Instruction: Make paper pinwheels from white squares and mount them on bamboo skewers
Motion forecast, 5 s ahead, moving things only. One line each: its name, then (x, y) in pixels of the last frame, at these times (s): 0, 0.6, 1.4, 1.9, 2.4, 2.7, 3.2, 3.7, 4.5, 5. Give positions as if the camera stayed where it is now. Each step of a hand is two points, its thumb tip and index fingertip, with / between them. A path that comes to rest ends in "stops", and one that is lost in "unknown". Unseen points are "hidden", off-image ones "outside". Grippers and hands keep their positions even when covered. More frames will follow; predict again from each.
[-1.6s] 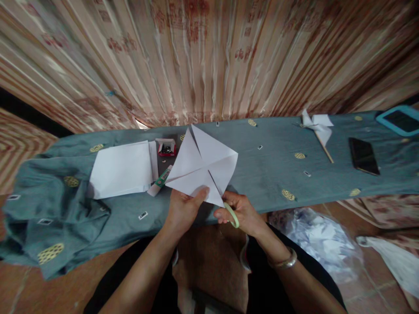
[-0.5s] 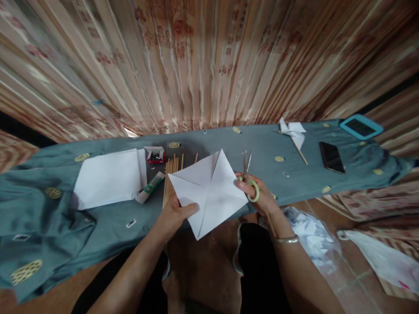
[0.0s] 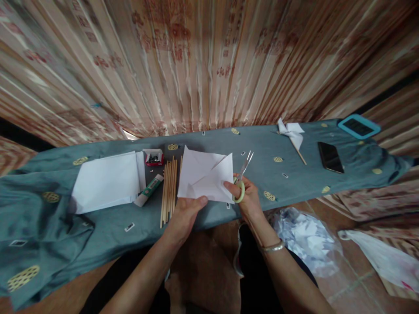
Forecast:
white paper square with diagonal cuts: (206, 176) (176, 166) (184, 168) (184, 167) (184, 167) (184, 167) (190, 170) (191, 170) (197, 172) (195, 172)
green-handled scissors: (241, 178) (216, 214) stops
left hand: (208, 193)/(202, 174) (185, 180)/(178, 173) (192, 185)/(184, 173) (191, 184)/(185, 175) (190, 184)/(185, 181) (190, 185)/(185, 184) (194, 188)/(189, 185) (194, 188)/(189, 185) (198, 192)/(193, 188) (198, 191)/(193, 187)
right hand: (223, 184)/(227, 177) (213, 229)/(207, 223) (213, 223)/(206, 223) (211, 228)/(208, 223) (210, 231)/(208, 224) (209, 231)/(209, 224) (209, 226)/(208, 221) (208, 231)/(208, 222) stops

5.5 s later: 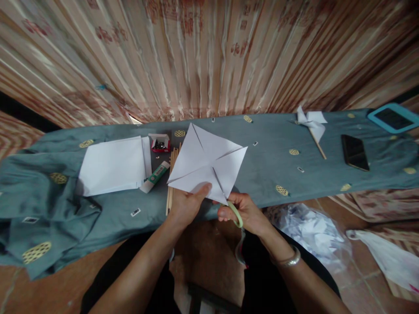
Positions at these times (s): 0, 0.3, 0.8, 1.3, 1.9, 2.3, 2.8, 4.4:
white paper square with diagonal cuts: (208, 163) (207, 164) (202, 161) (212, 168) (222, 175) (220, 173) (223, 176) (215, 170)
green-handled scissors: (228, 203) (228, 204) (227, 205) (260, 177) (270, 164) (270, 161) (272, 161) (266, 163)
right hand: (216, 217)/(217, 210) (215, 216)/(217, 210) (217, 223)/(215, 211) (254, 188)/(264, 176) (270, 172)/(280, 162) (269, 169)/(277, 161) (274, 165)/(277, 160) (208, 178)/(203, 160)

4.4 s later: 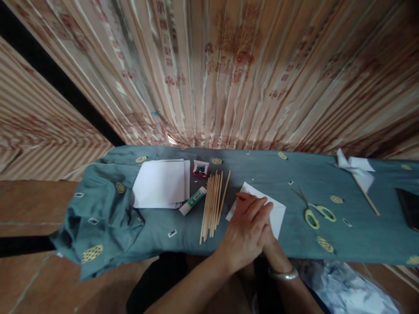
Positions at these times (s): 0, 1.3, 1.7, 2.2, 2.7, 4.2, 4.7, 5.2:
green and white glue bottle: (193, 201) (193, 201) (193, 201) (193, 201) hidden (297, 202) (293, 208) (279, 206)
white glue cap: (185, 209) (185, 209) (185, 209) (185, 209) hidden (192, 203) stops
left hand: (268, 226)/(276, 204) (247, 216)/(245, 187) (251, 217)/(249, 188) (257, 226)/(265, 201) (240, 204)/(234, 179) (204, 203)/(196, 196) (260, 239)/(266, 225) (263, 241)/(264, 220)
right hand: (245, 211)/(241, 191) (202, 171)/(199, 173) (206, 171)/(202, 171) (207, 194)/(194, 184) (222, 196)/(216, 191) (301, 199)/(293, 201) (287, 207)/(286, 204) (271, 210)/(273, 206)

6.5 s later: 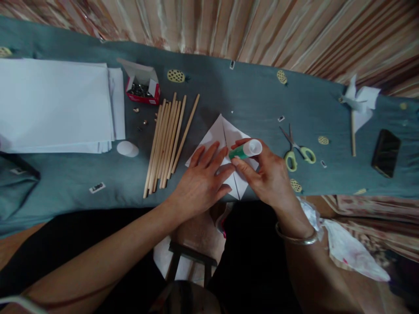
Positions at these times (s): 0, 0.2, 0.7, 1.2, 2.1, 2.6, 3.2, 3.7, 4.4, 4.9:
green and white glue bottle: (244, 151) (243, 150) (245, 152) (247, 151) (245, 146) (242, 148) (246, 151) (249, 150) (260, 139) (264, 139)
right hand: (234, 160)/(235, 147) (233, 160)/(232, 149) (235, 162)/(235, 151) (236, 160)/(237, 150) (232, 156)/(235, 145) (230, 159)/(233, 146) (234, 162)/(236, 151) (236, 160)/(238, 149) (251, 142)/(252, 138) (269, 134)/(268, 137)

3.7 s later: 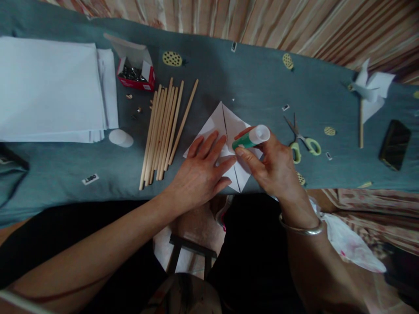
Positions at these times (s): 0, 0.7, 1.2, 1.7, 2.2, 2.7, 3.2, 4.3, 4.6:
green and white glue bottle: (250, 139) (262, 128) (266, 128) (262, 133) (230, 150) (213, 152) (208, 160) (110, 148) (110, 144)
white glue cap: (120, 138) (120, 138) (120, 138) (115, 139) (150, 143) (164, 152) (171, 161) (84, 159) (83, 156)
left hand: (226, 180)/(236, 159) (227, 180)/(234, 160) (230, 182)/(235, 148) (125, 143)/(128, 130) (143, 152)/(146, 129) (167, 167)/(164, 139) (174, 175)/(170, 148) (100, 159)/(98, 144) (96, 159)/(88, 138)
right hand: (236, 150)/(238, 139) (253, 131)/(254, 127) (272, 121)/(271, 125) (280, 125)/(264, 132) (242, 159)/(240, 144) (223, 162)/(224, 146) (207, 171)/(212, 153) (263, 159)/(259, 144) (264, 165)/(262, 152)

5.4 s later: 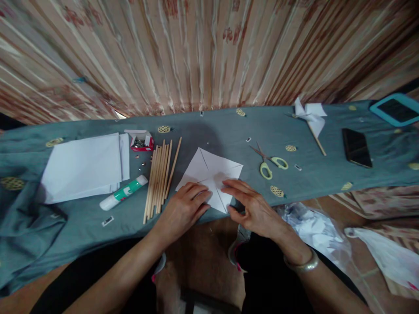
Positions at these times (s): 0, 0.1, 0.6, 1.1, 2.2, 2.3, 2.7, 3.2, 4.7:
left hand: (209, 206)/(214, 196) (208, 205)/(212, 197) (206, 198)/(211, 197) (206, 197)/(210, 187) (208, 198)/(212, 192) stops
right hand: (230, 206)/(218, 192) (226, 211)/(218, 192) (222, 193)/(219, 191) (218, 188)/(216, 189) (217, 187)/(214, 187) (218, 187)/(214, 187) (220, 188)/(210, 182) (220, 190)/(206, 180) (221, 185)/(208, 178)

